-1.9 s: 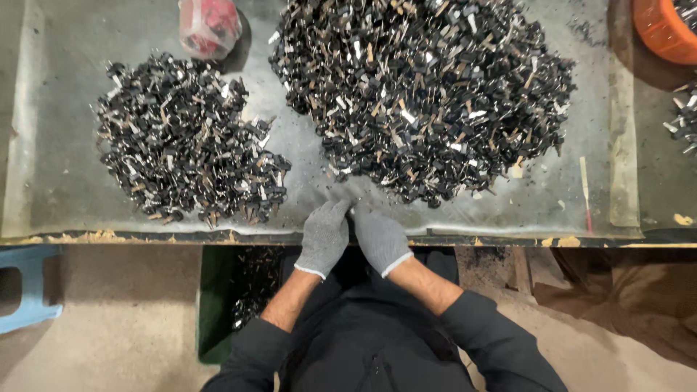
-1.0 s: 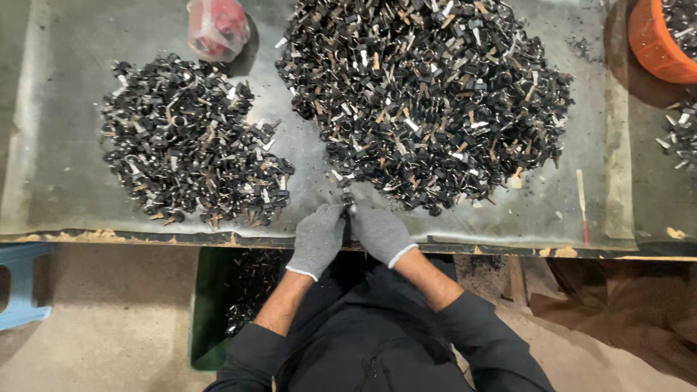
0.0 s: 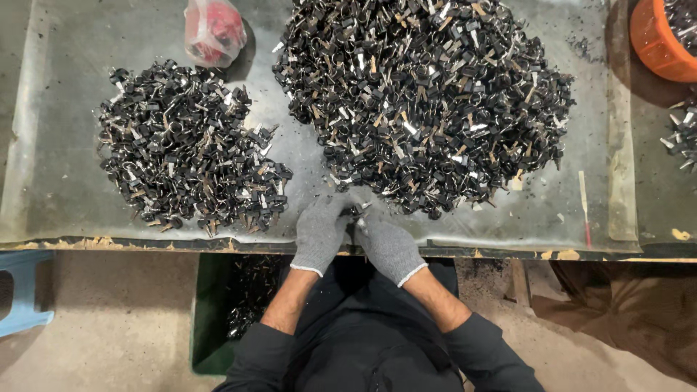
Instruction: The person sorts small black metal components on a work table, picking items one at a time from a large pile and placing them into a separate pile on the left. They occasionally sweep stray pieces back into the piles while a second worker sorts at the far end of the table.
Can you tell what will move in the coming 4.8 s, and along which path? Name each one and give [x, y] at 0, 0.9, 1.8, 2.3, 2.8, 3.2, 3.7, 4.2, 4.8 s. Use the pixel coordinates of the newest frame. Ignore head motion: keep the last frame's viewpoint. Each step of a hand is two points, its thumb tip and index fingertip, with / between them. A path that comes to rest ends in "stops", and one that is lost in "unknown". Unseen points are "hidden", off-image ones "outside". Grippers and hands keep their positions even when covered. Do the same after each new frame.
small metal scraper blade: [360, 223] [358, 217] [359, 214] [355, 215] [359, 219] [363, 208] [354, 223] stops
left hand: [346, 219]/[348, 204] [344, 220]/[338, 202] [342, 220]/[344, 211] [342, 220]/[345, 213] [339, 217]/[344, 197] [340, 219]/[341, 203] [344, 227]/[340, 226] [346, 223]/[342, 223] [352, 187]/[343, 177]
right hand: [359, 233]/[364, 226] [358, 227]/[364, 218] [358, 223]/[366, 223] [363, 218]/[359, 194] [361, 222]/[356, 193] [355, 215]/[358, 195] [364, 229]/[366, 222] [363, 224]/[370, 219] [355, 229]/[358, 193]

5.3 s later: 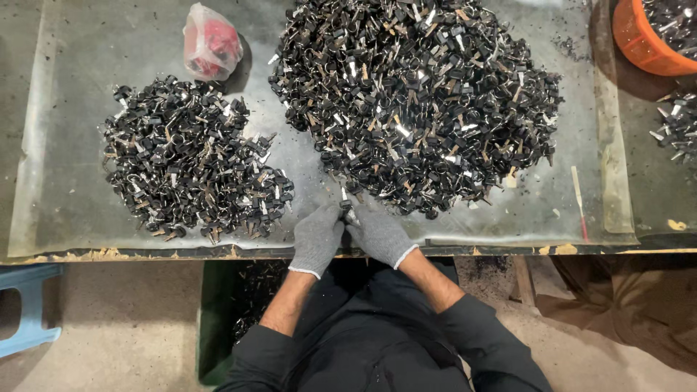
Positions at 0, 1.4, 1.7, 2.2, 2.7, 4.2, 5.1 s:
small metal scraper blade: [352, 217] [359, 210] [366, 224] [359, 218] [351, 237] [356, 218] [359, 217]
bunch of black-headed keys: [345, 204] [348, 203] [354, 220] [353, 215] [354, 211] [343, 204] [344, 208]
left hand: [341, 221]/[340, 213] [341, 225]/[340, 203] [346, 224]/[337, 223] [346, 227]/[341, 228] [349, 216]/[353, 201] [341, 220]/[340, 208] [341, 219]/[342, 207]
right hand: [347, 227]/[355, 208] [351, 217]/[356, 197] [361, 230]/[369, 225] [359, 226]/[367, 214] [358, 243]/[359, 232] [351, 227]/[360, 216] [348, 219]/[340, 186]

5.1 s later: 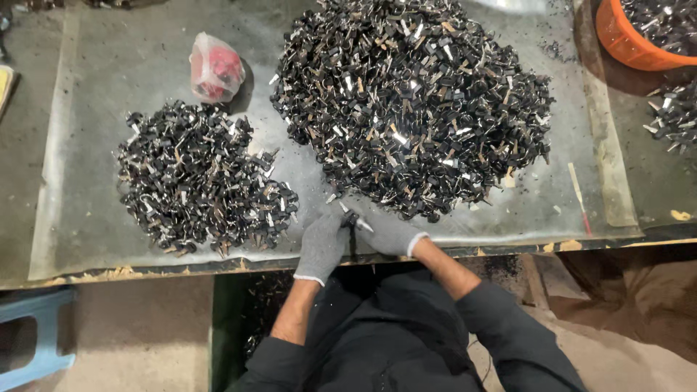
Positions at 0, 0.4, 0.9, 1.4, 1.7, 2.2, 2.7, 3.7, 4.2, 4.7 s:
bunch of black-headed keys: [348, 217] [355, 218] [351, 213] [354, 217] [354, 218] [350, 220] [356, 216] [351, 218] [351, 220] [353, 232]
left hand: [346, 227]/[346, 216] [348, 228]/[350, 219] [342, 221]/[349, 209] [344, 231]/[347, 217] [346, 233]/[347, 216] [346, 233]/[347, 224] [348, 228]/[348, 221] [347, 237]/[344, 231] [347, 241]/[345, 230] [349, 240]/[342, 238]
right hand: [353, 227]/[344, 196] [359, 226]/[366, 214] [358, 222]/[357, 204] [359, 233]/[367, 195] [361, 235]/[369, 203] [358, 240]/[359, 232] [360, 230]/[362, 223] [360, 237]/[365, 232] [359, 243]/[366, 238] [365, 247]/[371, 237]

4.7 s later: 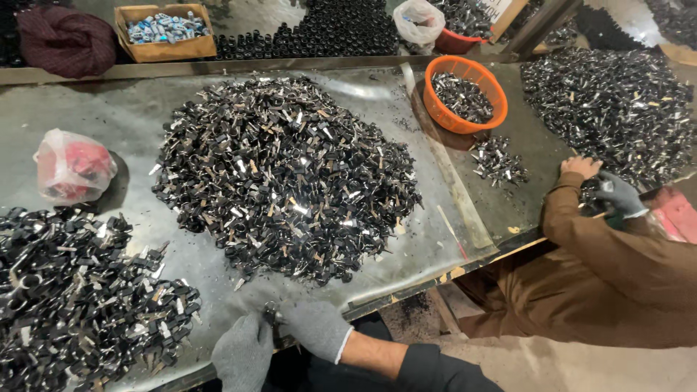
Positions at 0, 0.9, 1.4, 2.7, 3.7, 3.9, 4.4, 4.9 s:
small metal scraper blade: [279, 317] [287, 298] [274, 313] [278, 309] [281, 304] [279, 306] [273, 316] [273, 315]
bunch of black-headed keys: [270, 313] [270, 300] [264, 302] [270, 298] [267, 296] [271, 297] [265, 297] [263, 295]
left hand: [267, 323]/[258, 322] [267, 312]/[260, 300] [263, 323]/[267, 297] [264, 319]/[267, 306] [268, 315]/[265, 304] [267, 316]/[265, 306] [264, 324]/[264, 295] [262, 318]/[265, 295]
right hand: [286, 325]/[290, 312] [298, 312]/[293, 305] [283, 321]/[282, 306] [284, 313]/[285, 308] [275, 317]/[267, 287] [279, 322]/[281, 316] [281, 318]/[282, 309] [279, 327]/[283, 319]

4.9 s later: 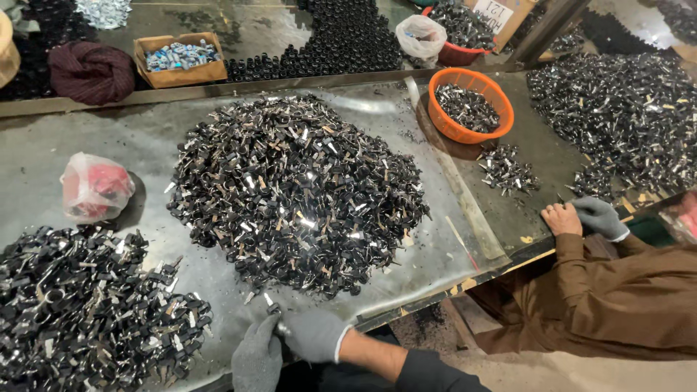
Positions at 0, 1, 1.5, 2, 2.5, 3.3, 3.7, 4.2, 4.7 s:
small metal scraper blade: [283, 329] [288, 321] [289, 318] [287, 318] [292, 320] [288, 326] [293, 320] [304, 321] [309, 313]
bunch of black-headed keys: [273, 309] [279, 321] [281, 320] [281, 321] [285, 312] [285, 317] [283, 317] [175, 359] hidden
left hand: [273, 333]/[275, 309] [281, 335]/[271, 336] [279, 334]/[273, 332] [279, 331]/[273, 332] [279, 333]/[273, 327] [283, 335]/[275, 329] [282, 335]/[276, 323] [194, 345]/[198, 345] [276, 293]/[263, 286]
right hand: [289, 341]/[293, 333] [287, 330]/[296, 326] [297, 333]/[298, 321] [297, 331]/[298, 326] [293, 331]/[299, 315] [295, 336]/[302, 336] [293, 338]/[293, 314] [300, 332]/[306, 316] [300, 322]/[301, 303]

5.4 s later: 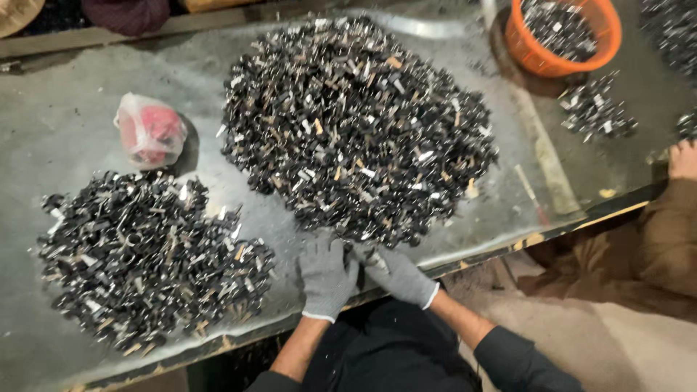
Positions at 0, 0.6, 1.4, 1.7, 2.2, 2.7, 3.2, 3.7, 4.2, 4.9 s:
small metal scraper blade: [376, 261] [367, 278] [364, 288] [373, 269] [396, 268] [393, 264] [371, 259] [356, 265] stops
black-headed key set: [347, 248] [343, 255] [329, 258] [332, 250] [347, 248] [361, 260] [360, 258] [350, 257] [353, 254] [350, 251]
left hand: [352, 261]/[339, 248] [342, 263]/[336, 246] [327, 270]/[323, 255] [328, 255]/[326, 244] [345, 255]/[343, 244] [355, 267]/[346, 246] [344, 272]/[344, 258] [343, 277]/[344, 264] [341, 273]/[343, 258] [341, 276]/[339, 263]
right hand: [367, 269]/[360, 252] [359, 289]/[356, 266] [357, 302]/[349, 276] [359, 282]/[358, 258] [378, 277]/[380, 269] [374, 271]/[376, 255] [369, 269]/[371, 259] [358, 279]/[364, 262] [362, 263]/[370, 256] [361, 269]/[363, 262]

